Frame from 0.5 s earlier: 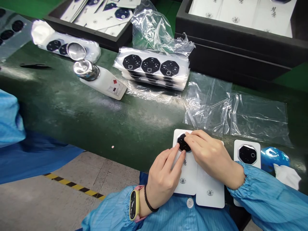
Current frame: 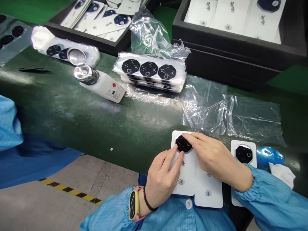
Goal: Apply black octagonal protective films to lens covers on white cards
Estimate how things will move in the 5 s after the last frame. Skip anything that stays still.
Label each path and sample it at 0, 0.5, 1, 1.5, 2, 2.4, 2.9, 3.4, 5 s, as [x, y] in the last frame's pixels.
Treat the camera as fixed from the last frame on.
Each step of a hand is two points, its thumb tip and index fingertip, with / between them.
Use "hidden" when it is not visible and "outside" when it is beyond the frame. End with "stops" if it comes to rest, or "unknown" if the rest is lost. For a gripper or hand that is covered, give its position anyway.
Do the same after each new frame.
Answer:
white card with octagonal lens cover: [183, 164] [183, 164] [184, 165] [187, 180] [195, 208] [208, 218] [216, 230] outside [208, 173]
black octagonal protective film: [184, 144] [183, 144] [185, 144] [189, 168] [197, 190] [211, 202] [223, 219] outside [209, 156]
left hand: [173, 161]/[182, 153] [173, 161]/[182, 153] [173, 163]/[182, 155] [173, 170]/[179, 153] [194, 179]/[179, 184] [212, 186]/[192, 191] [227, 204]/[196, 210] [229, 205]/[195, 218] [201, 179]/[187, 146]
right hand: [196, 143]/[182, 136] [197, 147]/[184, 136] [203, 141]/[189, 133] [202, 157]/[200, 150] [212, 198]/[213, 202] [227, 214]/[219, 216] outside [244, 212]/outside unknown

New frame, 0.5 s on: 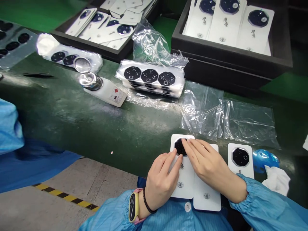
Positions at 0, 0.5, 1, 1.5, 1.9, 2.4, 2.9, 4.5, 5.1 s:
white card with octagonal lens cover: [182, 167] [183, 168] [185, 182] [194, 210] [206, 219] [214, 230] outside [206, 176] [208, 173]
black octagonal protective film: [182, 147] [183, 148] [187, 171] [195, 191] [208, 204] [219, 219] outside [207, 159] [211, 159]
left hand: [172, 164]/[181, 156] [172, 166]/[180, 158] [172, 173]/[178, 156] [191, 181]/[178, 187] [208, 188]/[190, 193] [222, 204]/[194, 212] [224, 205]/[193, 220] [199, 181]/[185, 149] unknown
right hand: [195, 150]/[183, 139] [200, 144]/[187, 137] [199, 159]/[197, 153] [208, 199]/[210, 203] [222, 213]/[216, 218] outside [238, 212]/outside unknown

